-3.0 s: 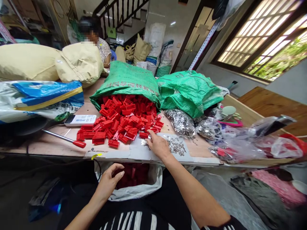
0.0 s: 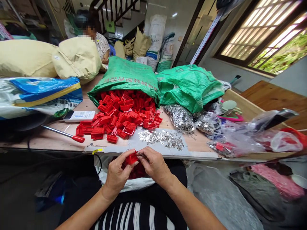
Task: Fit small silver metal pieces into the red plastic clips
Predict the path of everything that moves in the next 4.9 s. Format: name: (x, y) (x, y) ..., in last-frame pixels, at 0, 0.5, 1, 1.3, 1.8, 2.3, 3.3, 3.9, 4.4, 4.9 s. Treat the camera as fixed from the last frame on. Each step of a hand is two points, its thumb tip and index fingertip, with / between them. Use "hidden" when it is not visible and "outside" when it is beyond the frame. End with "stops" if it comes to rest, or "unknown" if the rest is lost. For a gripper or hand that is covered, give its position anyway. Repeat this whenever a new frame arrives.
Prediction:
red plastic clip: (131, 158) (131, 158) (136, 167) (137, 169) (131, 162) (128, 160) (135, 158) (134, 156) (131, 149) (133, 148)
small yellow-handled screwdriver: (142, 156) (150, 153) (148, 160) (148, 163) (155, 154) (153, 155) (148, 156) (150, 157) (144, 149) (143, 152)
left hand: (135, 163)/(135, 151) (134, 162)/(134, 151) (138, 170)/(142, 160) (140, 174)/(142, 163) (133, 167)/(133, 158) (130, 163)/(129, 155) (137, 163)/(138, 151) (135, 159)/(134, 146) (135, 154)/(135, 144) (135, 152)/(138, 143)
right hand: (139, 157)/(136, 157) (141, 154)/(142, 154) (141, 164)/(142, 160) (143, 170)/(144, 163) (147, 157)/(147, 152) (155, 142)/(155, 143) (137, 159)/(142, 156) (140, 157)/(144, 157) (140, 150)/(139, 147) (143, 153)/(140, 151)

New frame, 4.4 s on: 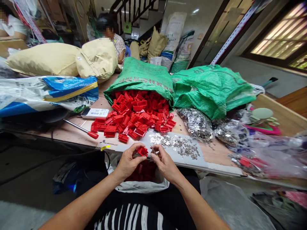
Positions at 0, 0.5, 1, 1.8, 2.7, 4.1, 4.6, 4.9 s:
red plastic clip: (165, 129) (165, 129) (165, 129) (165, 129) (165, 129) (169, 128) (147, 165) (146, 165)
small yellow-handled screwdriver: (155, 153) (154, 156) (154, 158) (149, 157) (155, 157) hidden hidden hidden
left hand: (146, 157)/(146, 147) (145, 155)/(149, 145) (145, 156)/(149, 147) (144, 156)/(148, 148) (144, 150)/(142, 153) (139, 170)/(139, 167) (150, 169)/(148, 161) (147, 164)/(146, 158)
right hand: (151, 154)/(150, 150) (153, 157)/(150, 155) (152, 158)/(148, 156) (152, 157)/(148, 157) (152, 161)/(147, 150) (172, 134)/(169, 132) (160, 165)/(157, 162) (178, 151)/(177, 150)

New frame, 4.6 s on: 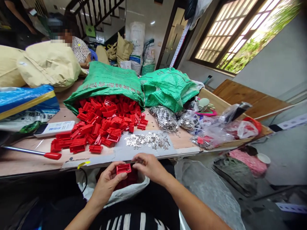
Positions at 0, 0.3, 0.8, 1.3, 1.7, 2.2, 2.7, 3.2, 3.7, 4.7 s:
red plastic clip: (123, 169) (121, 169) (122, 167) (119, 167) (117, 172) (119, 174) (120, 175) (121, 176) stops
small yellow-handled screwdriver: hidden hidden (151, 150) (134, 166) (130, 162) (129, 167) (134, 162) stops
left hand: (126, 172)/(125, 164) (122, 168)/(122, 162) (126, 173)/(122, 163) (122, 167)/(121, 152) (116, 162)/(121, 164) (117, 162)/(124, 167) (119, 164)/(124, 164) (121, 165)/(123, 167) stops
right hand: (136, 164)/(134, 162) (152, 146)/(151, 145) (145, 150)/(144, 151) (128, 168)/(127, 169) (127, 163)/(125, 164) (126, 168)/(122, 169) (129, 166)/(128, 167) (128, 168)/(128, 170) (129, 168)/(129, 171) (129, 170)/(131, 171)

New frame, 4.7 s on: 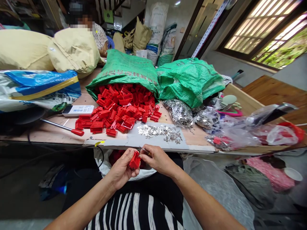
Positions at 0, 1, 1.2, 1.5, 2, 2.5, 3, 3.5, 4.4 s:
red plastic clip: (135, 160) (139, 155) (137, 152) (136, 151) (136, 156) (138, 159) (136, 152) (133, 150) (136, 148)
small yellow-handled screwdriver: (146, 151) (150, 151) (153, 147) (156, 143) (148, 151) (150, 154) hidden hidden (152, 147)
left hand: (135, 150)/(136, 154) (142, 159)/(143, 149) (139, 155)/(140, 148) (138, 154)/(138, 147) (140, 159)/(142, 151) (140, 163)/(142, 155) (137, 155)/(137, 147) (134, 153)/(133, 143) (138, 150)/(136, 139)
right hand: (142, 156)/(143, 157) (142, 154)/(147, 153) (144, 148)/(146, 149) (147, 144)/(147, 146) (139, 155)/(143, 153) (143, 159)/(144, 155) (153, 139)/(154, 139) (155, 136)/(156, 138) (144, 149)/(144, 147)

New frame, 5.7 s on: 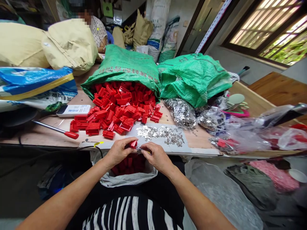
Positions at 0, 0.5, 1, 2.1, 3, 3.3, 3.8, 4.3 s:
red plastic clip: (133, 144) (133, 145) (131, 147) (130, 156) hidden hidden hidden hidden
red plastic clip: (144, 119) (144, 119) (144, 119) (144, 119) (146, 118) (134, 142) (131, 159) (132, 159)
small yellow-handled screwdriver: (145, 150) (141, 150) (147, 149) hidden hidden hidden (176, 146) hidden
left hand: (135, 149)/(138, 139) (136, 150)/(138, 142) (135, 153)/(135, 144) (127, 149)/(132, 151) (125, 162)/(125, 161) (129, 156)/(127, 141) (130, 158)/(130, 150) (135, 164)/(133, 150)
right hand: (143, 151)/(140, 149) (142, 151)/(138, 150) (146, 152)/(142, 148) (137, 156)/(132, 154) (146, 120)/(147, 121) (139, 145)/(137, 146) (170, 145)/(168, 144) (166, 142)/(165, 142)

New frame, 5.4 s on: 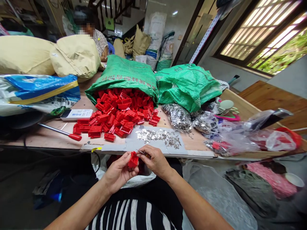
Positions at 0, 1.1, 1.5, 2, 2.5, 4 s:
red plastic clip: (133, 160) (135, 163) (136, 169) (138, 161) (139, 163) (131, 152)
small yellow-handled screwdriver: (144, 154) (153, 153) (148, 158) (151, 158) (150, 159) (152, 149)
left hand: (132, 156)/(135, 154) (133, 156)/(135, 155) (137, 160)/(138, 161) (140, 168)/(142, 157) (138, 169)/(140, 159) (133, 154)/(132, 142)
right hand: (139, 154)/(137, 155) (144, 155)/(143, 156) (139, 165)/(144, 161) (142, 159)/(147, 159) (143, 164)/(144, 158) (143, 149)/(144, 148)

